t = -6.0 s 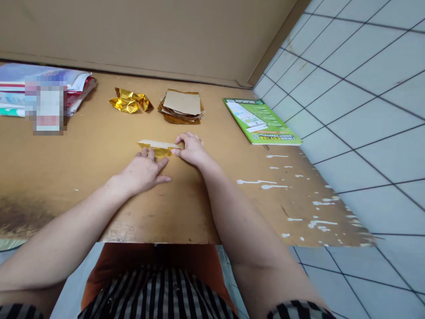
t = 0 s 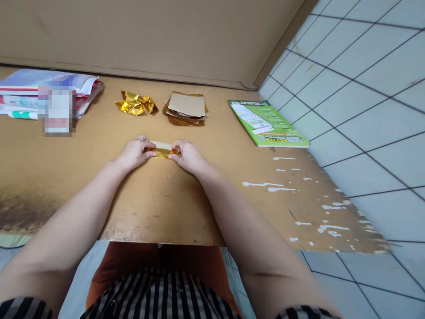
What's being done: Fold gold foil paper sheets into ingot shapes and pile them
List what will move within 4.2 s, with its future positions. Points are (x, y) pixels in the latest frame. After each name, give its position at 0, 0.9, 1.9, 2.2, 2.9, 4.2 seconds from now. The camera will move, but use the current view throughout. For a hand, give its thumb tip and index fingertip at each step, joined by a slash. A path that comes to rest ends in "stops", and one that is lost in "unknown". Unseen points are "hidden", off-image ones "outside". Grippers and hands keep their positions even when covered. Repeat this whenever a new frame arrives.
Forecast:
left hand: (154, 154)/(156, 148) (153, 152)/(153, 156) (153, 153)/(156, 151) (153, 154)/(156, 154) (152, 159)/(154, 159) (150, 147)/(153, 140)
right hand: (169, 155)/(169, 152) (166, 159)/(165, 153) (167, 157)/(165, 155) (169, 160)/(166, 157) (167, 165)/(164, 159) (173, 151)/(167, 154)

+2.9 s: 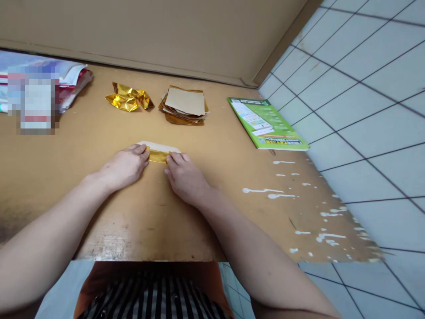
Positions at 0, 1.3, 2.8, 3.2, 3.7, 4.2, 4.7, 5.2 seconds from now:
left hand: (146, 160)/(149, 160) (144, 146)/(148, 139) (144, 146)/(147, 144) (141, 146)/(146, 150) (164, 161)/(168, 154) (168, 170)/(168, 150) (162, 169)/(155, 146) (157, 168)/(151, 144)
right hand: (163, 168)/(160, 161) (170, 152)/(163, 154) (170, 150)/(166, 149) (170, 151)/(165, 155) (170, 157)/(165, 160) stops

